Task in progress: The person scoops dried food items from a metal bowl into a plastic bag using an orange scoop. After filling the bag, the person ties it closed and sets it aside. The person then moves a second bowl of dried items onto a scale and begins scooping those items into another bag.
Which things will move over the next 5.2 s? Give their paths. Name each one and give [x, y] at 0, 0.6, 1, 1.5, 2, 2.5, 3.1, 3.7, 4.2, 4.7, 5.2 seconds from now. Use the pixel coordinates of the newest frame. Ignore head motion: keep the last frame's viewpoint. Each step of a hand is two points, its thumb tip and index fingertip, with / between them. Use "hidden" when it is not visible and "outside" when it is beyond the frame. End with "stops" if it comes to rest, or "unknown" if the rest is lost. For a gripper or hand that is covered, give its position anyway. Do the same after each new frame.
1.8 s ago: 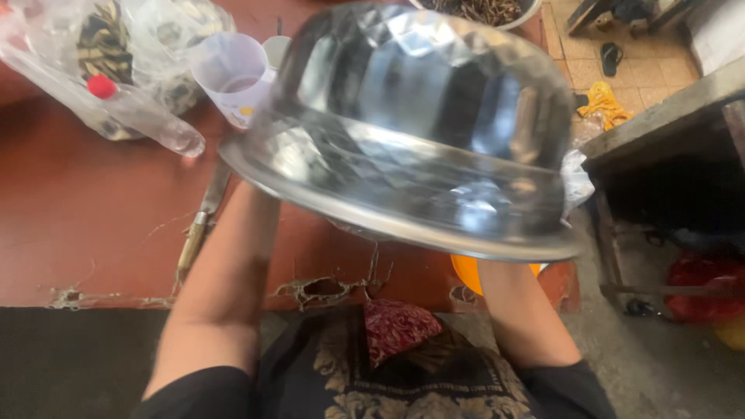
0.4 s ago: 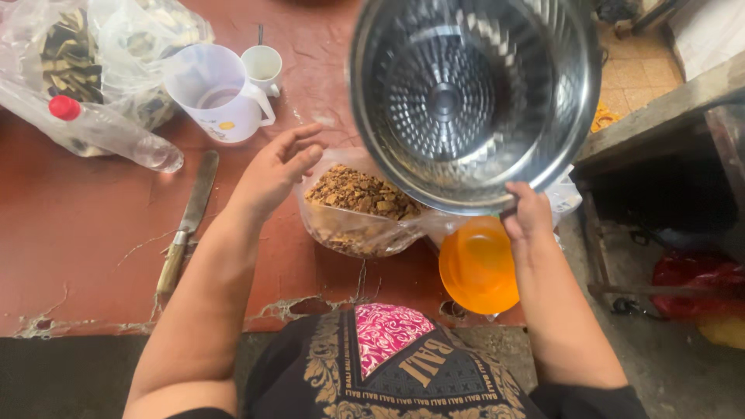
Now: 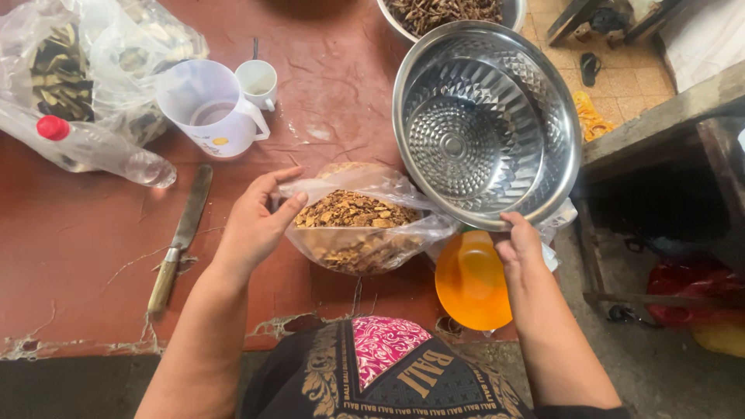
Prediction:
large patterned steel basin: [485, 126] [478, 117] [457, 125] stops
clear plastic bag of tan dried chips: [361, 221] [366, 223] [355, 223] [351, 242] [349, 212] [335, 253] [343, 245] [347, 249] [342, 241] [341, 245] [349, 251]
left hand: [305, 199]/[299, 172] [290, 208]/[277, 192] [291, 224]/[284, 224] [271, 198]/[270, 198] [267, 168]/[260, 167] [251, 195]/[234, 188] [317, 263]/[317, 260] [346, 247]/[345, 242] [344, 247]/[348, 236] [317, 277]/[285, 259] [324, 219]/[328, 190]
right hand: [504, 215]/[500, 206] [505, 190]/[496, 185] [414, 229]/[414, 223] [471, 193]/[460, 202] [440, 190]/[438, 192] [427, 278]/[424, 277] [445, 280]/[443, 278] [416, 293]/[424, 283] [429, 278]/[433, 262] [344, 214]/[337, 241] [336, 240]/[331, 248]

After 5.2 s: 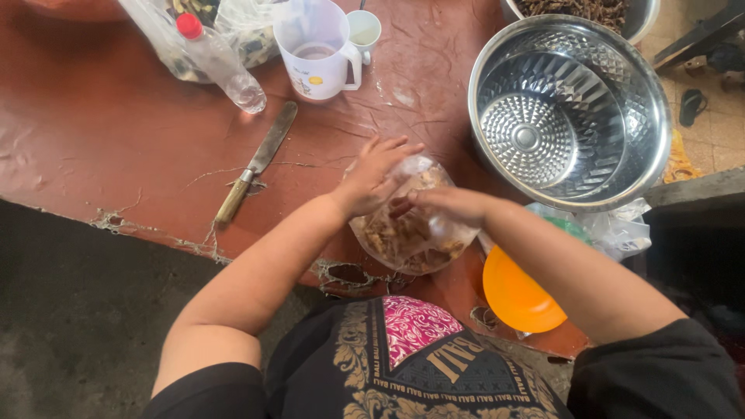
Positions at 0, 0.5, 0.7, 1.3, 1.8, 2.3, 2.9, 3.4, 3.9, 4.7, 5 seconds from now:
clear plastic bag of tan dried chips: [410, 219] [408, 210] [407, 203] [402, 207] [402, 205] [409, 214] [404, 210] [407, 216] [410, 220] [411, 212] [410, 210]
left hand: [409, 176]/[419, 150] [400, 230]/[410, 207] [423, 243]/[425, 193] [431, 232]/[441, 215] [434, 228]/[441, 207] [417, 209]/[385, 139] [380, 182]/[364, 172] [371, 181]/[372, 183] [372, 171]/[348, 155] [394, 178]/[390, 164] [395, 183]/[394, 168]
right hand: [411, 200]/[399, 208] [465, 259]/[490, 210] [436, 241]/[472, 195] [467, 230]/[467, 200] [441, 222]/[448, 215] [446, 219]/[445, 205] [443, 225]/[443, 217] [446, 179]/[427, 147] [384, 183]/[373, 158] [475, 216]/[443, 170] [441, 240]/[433, 221]

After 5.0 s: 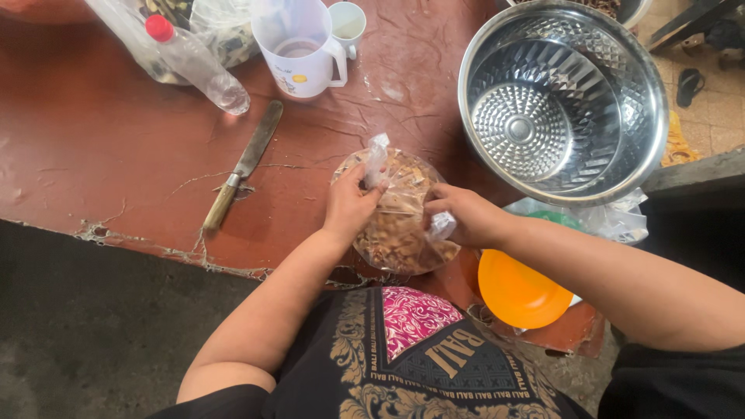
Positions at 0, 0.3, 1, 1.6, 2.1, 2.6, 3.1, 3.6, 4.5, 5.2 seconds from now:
clear plastic bag of tan dried chips: [399, 212] [399, 212] [400, 232] [401, 233] [401, 231] [400, 231] [397, 232] [397, 234] [400, 232] [405, 229]
left hand: [383, 184]/[381, 168] [368, 182]/[371, 175] [370, 253]/[387, 248] [369, 240]/[387, 243] [386, 236]/[392, 225] [388, 213]/[396, 208] [387, 198]/[388, 191] [390, 202]/[391, 196] [377, 199]/[383, 192] [379, 199]/[383, 192]
right hand: [432, 241]/[423, 223] [434, 224]/[445, 223] [450, 201]/[454, 196] [436, 209]/[454, 203] [437, 220]/[436, 207] [426, 219]/[426, 212] [420, 242]/[415, 225] [433, 226]/[420, 217] [410, 248]/[413, 219] [407, 241]/[408, 219]

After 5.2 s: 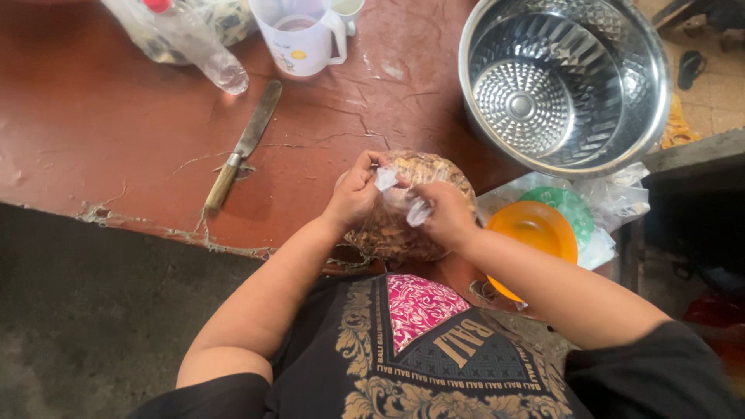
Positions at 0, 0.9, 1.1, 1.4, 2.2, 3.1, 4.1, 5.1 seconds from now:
clear plastic bag of tan dried chips: [407, 206] [398, 204] [400, 203] [397, 205] [399, 208] [398, 205] [392, 201] [392, 218]
left hand: [381, 176]/[386, 168] [403, 184]/[396, 173] [407, 189]/[405, 181] [411, 197]/[410, 178] [399, 215]/[407, 153] [410, 233]/[402, 212] [398, 242]/[373, 224] [345, 242]/[343, 240]
right hand: [410, 218]/[411, 196] [432, 224]/[416, 206] [421, 215]/[416, 199] [424, 188]/[422, 171] [413, 211]/[404, 195] [419, 197]/[415, 202] [435, 190]/[435, 181] [461, 208]/[464, 213]

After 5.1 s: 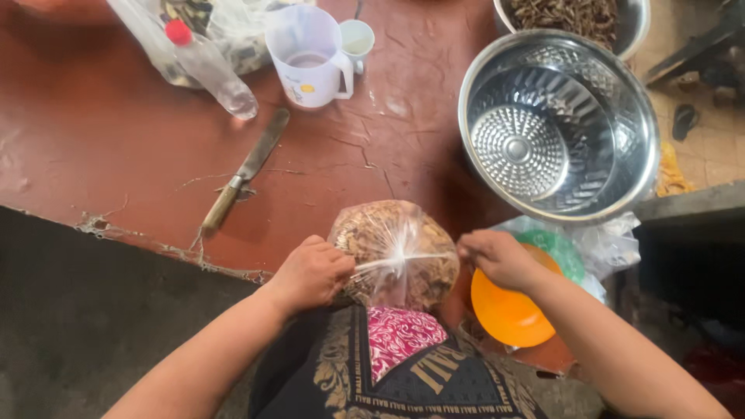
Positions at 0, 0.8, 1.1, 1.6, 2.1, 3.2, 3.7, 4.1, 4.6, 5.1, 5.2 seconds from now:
clear plastic bag of tan dried chips: [393, 251] [417, 234] [418, 235] [411, 235] [410, 233] [408, 231] [412, 178] [415, 144] [455, 145] stops
orange plastic bowl: [514, 299] [514, 299] [514, 299] [514, 299] [514, 299] [514, 299] [514, 299] [514, 299] [513, 285] [434, 275] [422, 267]
left hand: [346, 273]/[344, 271] [428, 233]/[424, 219] [426, 221]/[424, 220] [417, 228]/[402, 194] [414, 232]/[415, 225] [387, 248]/[364, 247] [380, 191]/[357, 170] [367, 144]/[345, 125] [406, 223]/[407, 209] [415, 267]/[412, 252] [403, 261]/[403, 248]
right hand: [462, 245]/[464, 250] [448, 212]/[447, 222] [431, 211]/[425, 199] [428, 225]/[428, 219] [430, 227]/[425, 225] [467, 206]/[444, 212] [445, 200]/[444, 186] [434, 183]/[446, 168] [550, 315]/[568, 317] [479, 308]/[483, 303] [469, 300]/[473, 295]

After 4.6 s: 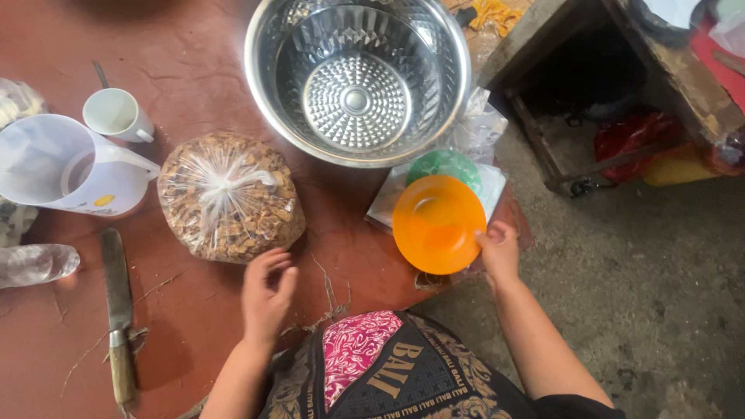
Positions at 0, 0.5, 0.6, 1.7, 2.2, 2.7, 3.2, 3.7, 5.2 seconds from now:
large patterned steel basin: [356, 70] [356, 70] [356, 70] [356, 70] [399, 98] [287, 98] [131, 132] [137, 128] outside
orange plastic bowl: [439, 223] [374, 264] [360, 264] [224, 352] [224, 352] [224, 352] [224, 352] [224, 352] hidden
steel bowl of dark brown dried sticks: outside outside outside outside outside outside outside [353, 11] [362, 128]
left hand: [291, 270]/[284, 256] [338, 287]/[331, 272] [326, 289]/[321, 274] [307, 304]/[283, 292] [383, 193]/[379, 185] [308, 236]/[304, 229] [242, 277]/[224, 262] [246, 272]/[226, 253] outside
right hand: [478, 231]/[493, 221] [422, 269]/[423, 262] [407, 271]/[408, 263] [480, 50]/[467, 62] [507, 31]/[485, 52] [371, 27]/[365, 31] [368, 19]/[364, 20] [388, 74]/[386, 72] [424, 197]/[420, 191]

